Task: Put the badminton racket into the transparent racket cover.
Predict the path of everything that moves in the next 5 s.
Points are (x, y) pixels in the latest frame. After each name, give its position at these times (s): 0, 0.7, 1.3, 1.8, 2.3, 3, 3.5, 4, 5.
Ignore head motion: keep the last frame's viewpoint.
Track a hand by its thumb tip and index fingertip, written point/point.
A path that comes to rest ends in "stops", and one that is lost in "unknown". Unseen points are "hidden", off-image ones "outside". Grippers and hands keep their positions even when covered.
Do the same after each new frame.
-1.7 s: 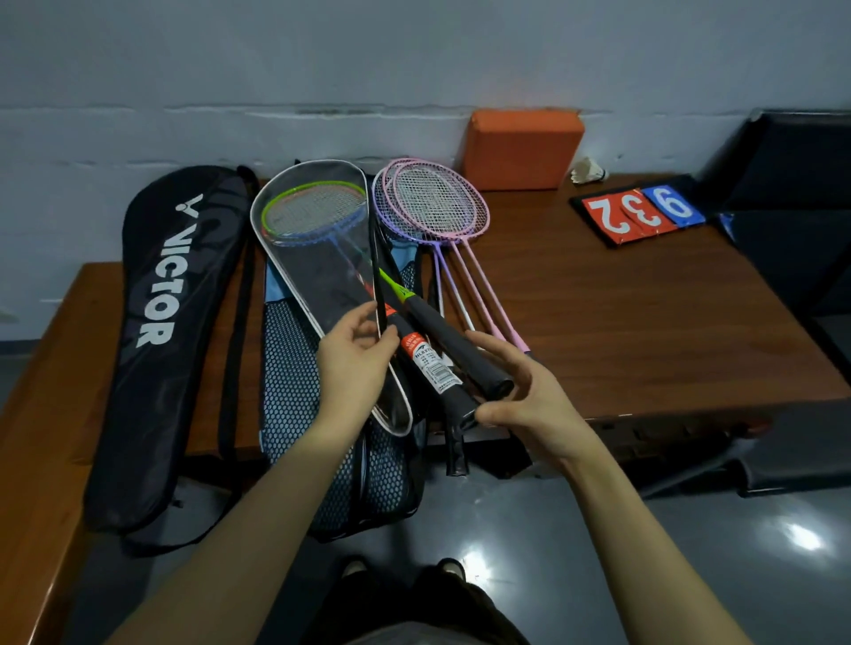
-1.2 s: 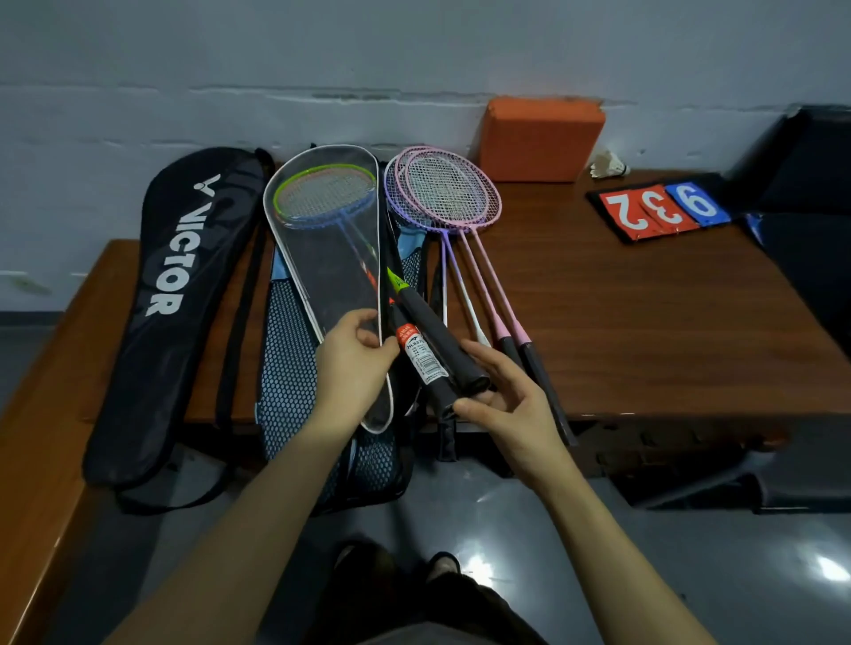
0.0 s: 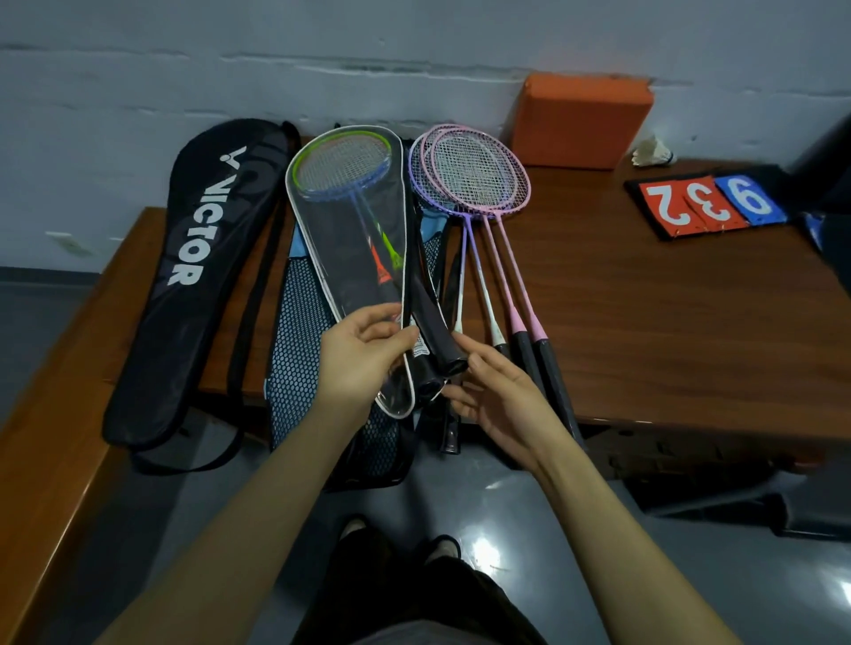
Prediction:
transparent racket cover: (356, 253) (352, 256) (362, 249) (364, 253) (384, 257) (367, 239) (345, 215) (319, 222) (316, 217)
green and orange racket pair: (371, 233) (365, 235) (372, 224) (373, 236) (388, 244) (384, 244) (358, 224) (330, 228) (330, 234)
left hand: (417, 331)/(404, 305) (403, 324)/(393, 305) (440, 359)/(438, 299) (444, 379)/(447, 326) (457, 368)/(456, 340) (367, 242)/(369, 231) (363, 157)/(366, 152) (349, 166)/(347, 146) (328, 177)/(317, 147)
right hand: (469, 358)/(449, 335) (420, 395)/(432, 331) (448, 377)/(446, 322) (461, 367)/(457, 352) (484, 367)/(492, 345) (430, 254)/(450, 243) (381, 194)/(385, 186) (350, 197)/(350, 189) (362, 151)/(360, 153)

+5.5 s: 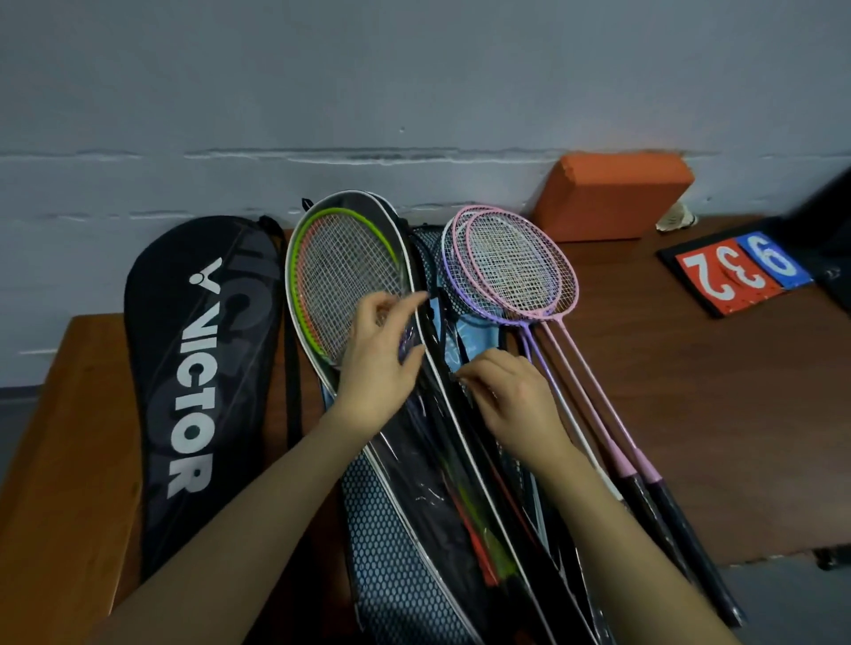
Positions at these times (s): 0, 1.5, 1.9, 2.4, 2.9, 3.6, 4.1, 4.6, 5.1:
transparent racket cover: (406, 419) (436, 474) (453, 458) (458, 445) (489, 477) (517, 447) (535, 436) (473, 419) (459, 440)
green and orange racket pair: (425, 446) (447, 481) (464, 464) (466, 450) (498, 468) (521, 444) (535, 433) (484, 420) (467, 441)
left hand: (422, 342)/(425, 295) (484, 450)/(494, 443) (506, 434)/(505, 426) (524, 453)/(532, 435) (570, 506)/(562, 486) (652, 539)/(632, 511) (671, 492)/(652, 479) (549, 528)/(502, 483) (530, 550)/(469, 502)
right hand: (465, 376)/(458, 376) (512, 471)/(503, 469) (543, 483)/(542, 485) (592, 537)/(588, 541) (619, 538)/(615, 542) (695, 557)/(691, 561) (725, 573)/(735, 584) (607, 505)/(604, 467) (579, 551)/(574, 508)

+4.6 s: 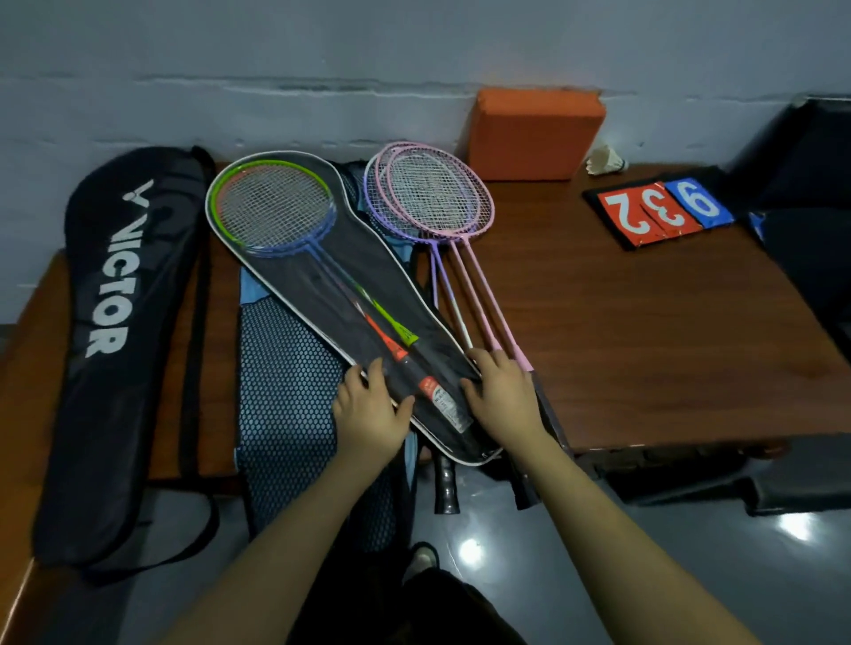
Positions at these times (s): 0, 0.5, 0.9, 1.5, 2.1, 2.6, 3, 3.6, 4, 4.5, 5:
transparent racket cover: (346, 293) (329, 306) (307, 313) (251, 313) (23, 310) (92, 330) (119, 329) (138, 330) (156, 330) (155, 323) (155, 323)
green and orange racket pair: (356, 295) (336, 308) (310, 309) (244, 294) (9, 286) (88, 320) (115, 320) (137, 318) (155, 322) stops
blue mesh racket cover: (290, 359) (290, 359) (290, 359) (290, 359) (290, 359) (290, 359) (290, 359) (290, 359) (290, 359) (290, 359) (295, 332)
left hand: (410, 393)/(374, 356) (384, 403)/(336, 363) (317, 392)/(289, 354) (222, 382)/(208, 347) outside (55, 407)/(43, 380) (85, 352)/(58, 329) (108, 338)/(82, 302) (117, 342)/(93, 313) (200, 351)/(215, 339) (309, 344)/(311, 334)
right hand: (465, 377)/(469, 347) (430, 408)/(432, 375) (375, 366)/(388, 330) (295, 354)/(309, 316) (53, 347)/(69, 310) (127, 373)/(145, 346) (132, 345)/(167, 312) (143, 353)/(173, 321) (156, 354)/(191, 327) (308, 347)/(330, 331) (331, 346)/(339, 324)

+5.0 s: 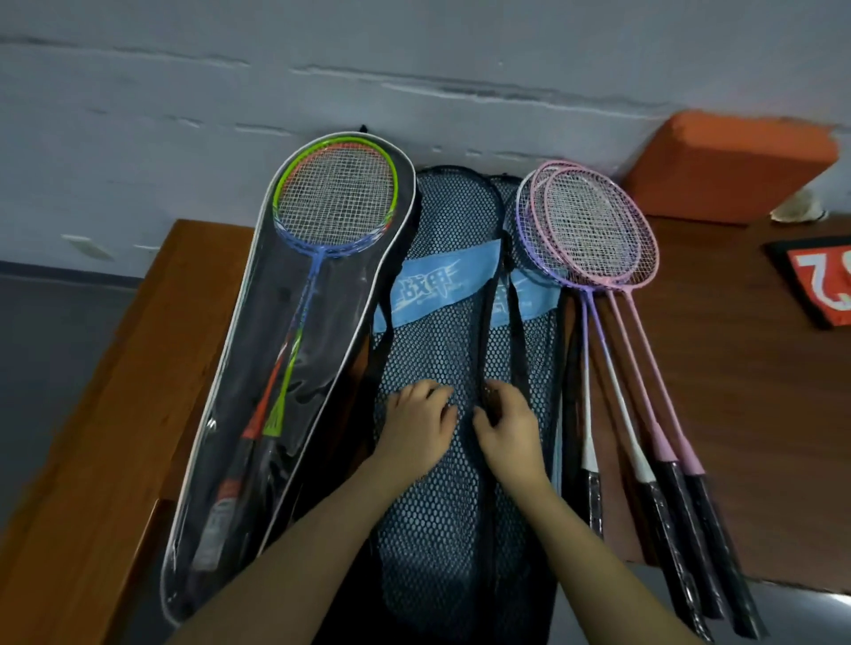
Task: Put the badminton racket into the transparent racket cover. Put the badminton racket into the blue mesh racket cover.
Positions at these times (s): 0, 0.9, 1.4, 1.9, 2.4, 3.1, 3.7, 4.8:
blue mesh racket cover: (436, 379) (504, 384) (533, 329) (487, 397) (470, 409) (483, 383) (503, 371) (507, 359)
left hand: (457, 402)/(452, 384) (511, 289)/(506, 268) (539, 247)/(540, 233) (485, 268)/(489, 264) (488, 316)/(494, 303) (454, 293)/(452, 237) (501, 314)/(500, 252) (529, 323)/(524, 278)
right hand: (477, 406)/(485, 379) (534, 363)/(529, 336) (507, 333)/(535, 299) (533, 345)/(527, 301) (496, 353)/(504, 345) (565, 325)/(560, 286) (539, 344)/(553, 297) (612, 358)/(633, 329)

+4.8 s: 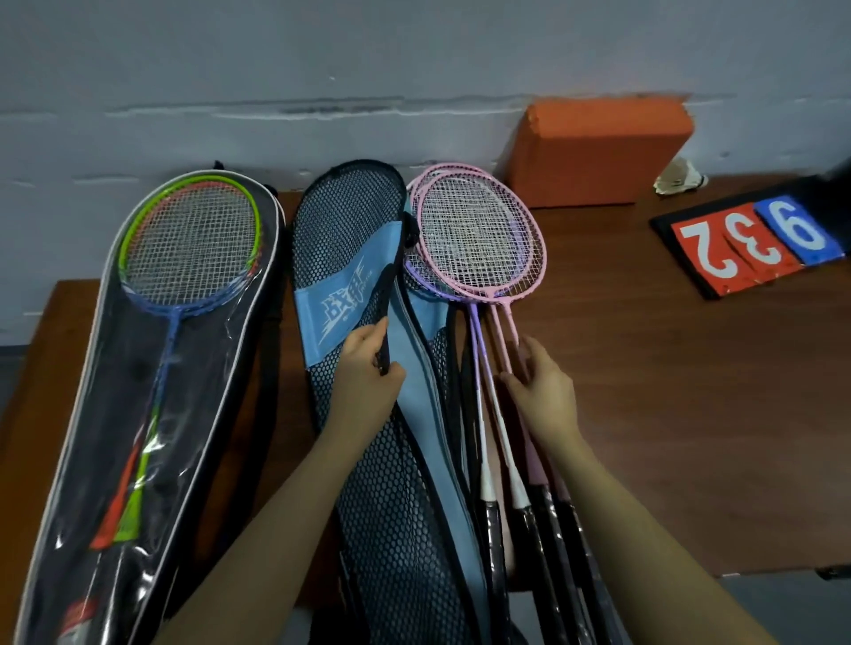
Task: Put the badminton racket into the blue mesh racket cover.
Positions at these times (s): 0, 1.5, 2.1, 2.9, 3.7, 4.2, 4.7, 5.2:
blue mesh racket cover: (386, 399) (451, 396) (447, 413) (428, 416) (434, 407) (405, 426) (373, 423) (377, 445)
pink racket pair: (512, 352) (607, 391) (609, 455) (569, 487) (539, 457) (484, 441) (446, 440) (453, 458)
left hand: (393, 361)/(384, 312) (469, 329)/(440, 279) (466, 338)/(432, 277) (470, 364)/(444, 294) (487, 412)/(467, 375) (438, 419)/(433, 381) (400, 434)/(395, 397) (471, 546)/(429, 490)
right hand: (501, 374)/(521, 339) (602, 409)/(603, 382) (602, 468)/(601, 442) (570, 492)/(560, 470) (537, 462)/(527, 448) (473, 428)/(464, 413) (439, 428)/(437, 407) (529, 560)/(526, 527)

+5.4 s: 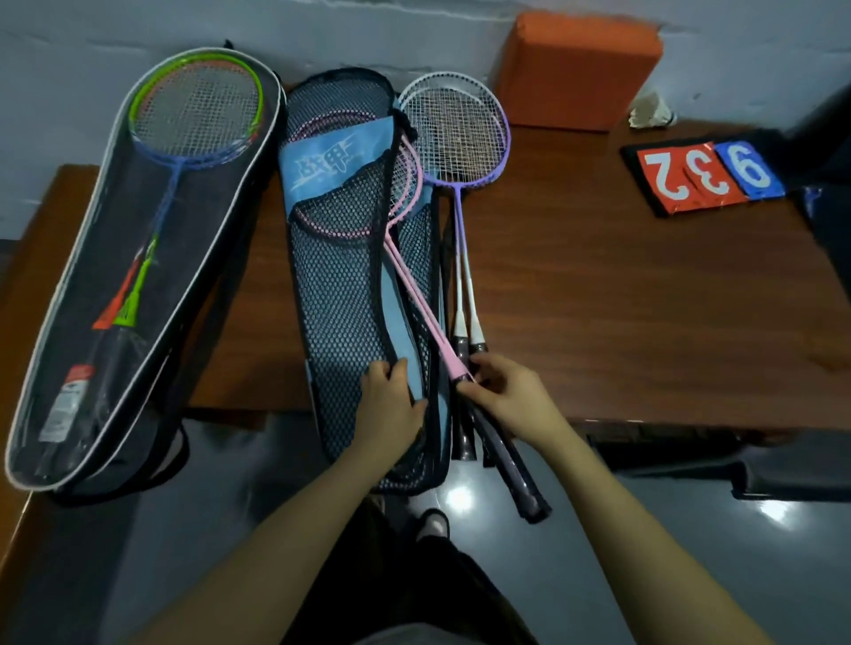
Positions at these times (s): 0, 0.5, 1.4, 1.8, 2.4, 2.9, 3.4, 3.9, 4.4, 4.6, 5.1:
blue mesh racket cover: (352, 279) (367, 285) (350, 295) (342, 298) (322, 288) (309, 285) (304, 279) (304, 284) (320, 279) (331, 281) (346, 288)
pink racket pair: (412, 290) (412, 295) (402, 311) (400, 319) (372, 313) (376, 298) (357, 312) (351, 317) (340, 297) (344, 287) (364, 262)
left hand: (428, 396)/(404, 353) (429, 378)/(417, 334) (407, 391)/(404, 345) (400, 408)/(398, 365) (367, 390)/(364, 341) (349, 375)/(340, 323) (339, 402)/(337, 353) (384, 412)/(355, 369) (354, 376)/(355, 352) (360, 356)/(360, 360) (384, 318)/(394, 294)
right hand: (458, 383)/(465, 359) (472, 398)/(463, 380) (442, 414)/(438, 394) (442, 419)/(450, 401) (391, 395)/(396, 376) (409, 362)/(409, 359) (373, 385)/(376, 363) (376, 367)/(378, 373) (388, 372)/(394, 349) (396, 401)/(427, 349) (467, 508)/(433, 386)

